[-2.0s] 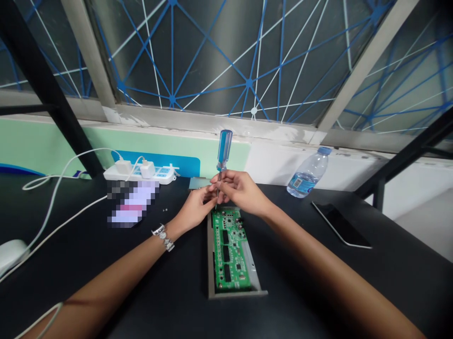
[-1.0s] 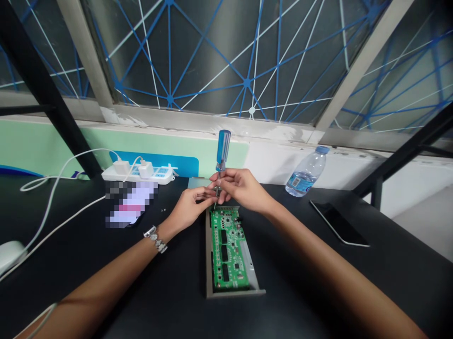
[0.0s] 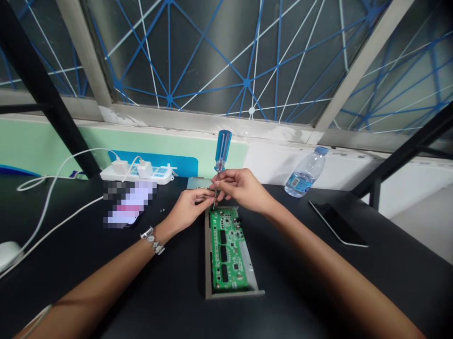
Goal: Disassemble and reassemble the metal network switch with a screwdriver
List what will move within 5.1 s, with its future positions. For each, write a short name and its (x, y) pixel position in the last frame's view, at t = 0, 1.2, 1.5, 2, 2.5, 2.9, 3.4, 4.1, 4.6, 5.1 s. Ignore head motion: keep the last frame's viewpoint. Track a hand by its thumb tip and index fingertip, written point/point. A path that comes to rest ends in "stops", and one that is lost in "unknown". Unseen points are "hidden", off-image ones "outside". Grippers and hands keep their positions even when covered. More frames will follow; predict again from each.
blue-handled screwdriver: (220, 165) (223, 165) (228, 162) (273, 192) (270, 199) (268, 202) (267, 202) (264, 205) stops
small silver screw: hidden hidden hidden (214, 214) (214, 216) (214, 217) (215, 210) (215, 210) (186, 208) (164, 206)
left hand: (216, 199)/(219, 199) (211, 198)/(212, 202) (207, 195)/(210, 199) (209, 218)/(212, 214) (211, 215)/(211, 218) (213, 217)/(213, 219) (210, 212)/(212, 215) (209, 212)/(212, 215) (165, 205)/(167, 208) (158, 208)/(165, 206)
right hand: (215, 184)/(214, 185) (215, 186)/(215, 184) (216, 179)/(217, 186) (249, 200)/(257, 198) (247, 202)/(255, 202) (245, 204)/(254, 204) (248, 201)/(255, 201) (248, 200)/(249, 208) stops

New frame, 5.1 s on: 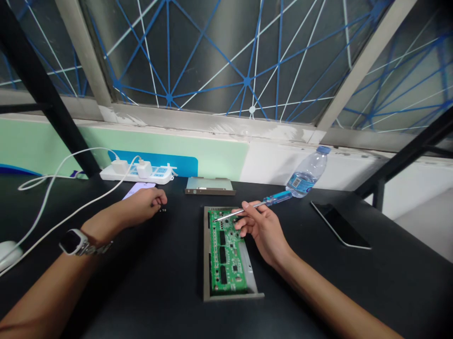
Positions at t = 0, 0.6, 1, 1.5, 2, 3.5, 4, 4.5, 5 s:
blue-handled screwdriver: (260, 203) (260, 203) (268, 198) (287, 192) (297, 189) (226, 158) (229, 161) stops
open metal network switch with green circuit board: (228, 253) (228, 253) (228, 253) (232, 256) (245, 253) (222, 244) stops
left hand: (156, 208)/(164, 206) (160, 210)/(169, 211) (167, 210)/(172, 206) (203, 244)/(218, 237) (226, 263)/(227, 242) (218, 199)/(223, 197) (218, 199)/(224, 198) (219, 199)/(225, 196) (212, 204)/(220, 195)
right hand: (245, 202)/(247, 211) (243, 203)/(245, 211) (251, 198)/(252, 205) (265, 191)/(266, 198) (277, 185)/(276, 192) (214, 176)/(216, 180) (218, 178)/(217, 179) (220, 171)/(228, 173) (220, 163)/(234, 175)

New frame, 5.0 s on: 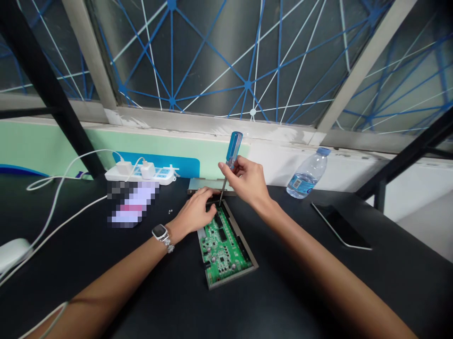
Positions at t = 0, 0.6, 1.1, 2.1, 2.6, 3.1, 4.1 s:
left hand: (214, 204)/(221, 195) (207, 204)/(220, 201) (207, 204)/(218, 201) (222, 195)/(229, 195) stops
right hand: (222, 164)/(235, 176) (220, 167)/(227, 173) (221, 168)/(225, 173) (219, 168)/(234, 173) (216, 178)/(225, 178) (217, 178)/(220, 185) (217, 184)/(218, 185)

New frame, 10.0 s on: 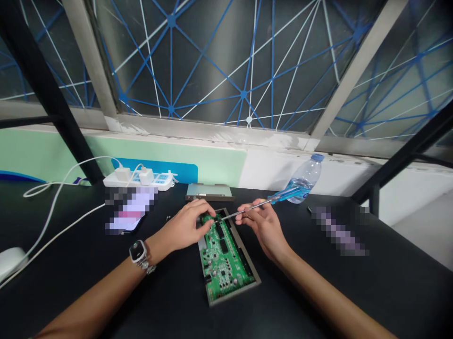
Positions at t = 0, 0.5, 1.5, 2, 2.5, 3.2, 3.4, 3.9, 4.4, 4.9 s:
blue-handled screwdriver: (269, 202) (268, 205) (261, 208) (261, 209) (256, 210) (255, 209) (255, 209) (255, 209) (253, 209) (258, 204)
small silver screw: (216, 221) (217, 221) (216, 212) (188, 207) (172, 217) (176, 218) (177, 219) (180, 220) hidden hidden
left hand: (211, 219)/(215, 218) (214, 221)/(215, 225) (211, 214)/(214, 216) (186, 207)/(186, 209) (165, 218)/(172, 216) (173, 218)/(177, 221) (179, 219)/(181, 222) (172, 223)/(183, 218) (179, 220)/(184, 222) (203, 211)/(207, 214)
right hand: (246, 206)/(257, 204) (247, 209)/(257, 208) (246, 208)/(249, 208) (247, 206)/(247, 211) (242, 209)/(244, 214) (239, 212)/(241, 216) (238, 212)/(240, 215) (238, 212)/(241, 216) (238, 213)/(241, 216) (241, 208)/(246, 212)

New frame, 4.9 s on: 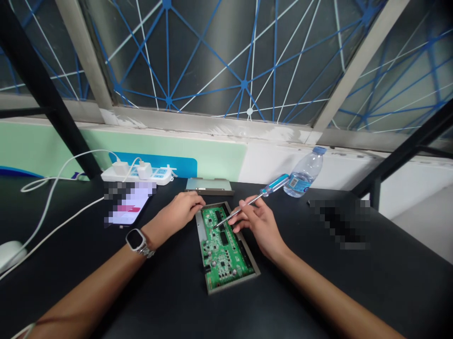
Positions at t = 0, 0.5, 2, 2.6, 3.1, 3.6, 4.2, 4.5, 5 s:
blue-handled screwdriver: (258, 197) (229, 158) (214, 164) (215, 164) (216, 164) (216, 165) (216, 165) (210, 164) (214, 164)
left hand: (202, 205)/(206, 208) (219, 191)/(221, 196) (212, 196)/(215, 196) (207, 200)/(213, 198) (204, 203)/(213, 205) (203, 203)/(213, 204) (213, 200)/(219, 193) (211, 195)/(218, 194) (210, 196)/(217, 195)
right hand: (241, 201)/(246, 205) (214, 176)/(217, 177) (200, 169)/(210, 175) (208, 164)/(223, 176) (208, 166)/(219, 175) (209, 168)/(220, 175) (210, 169)/(219, 174) (203, 168)/(224, 175) (204, 164)/(219, 179)

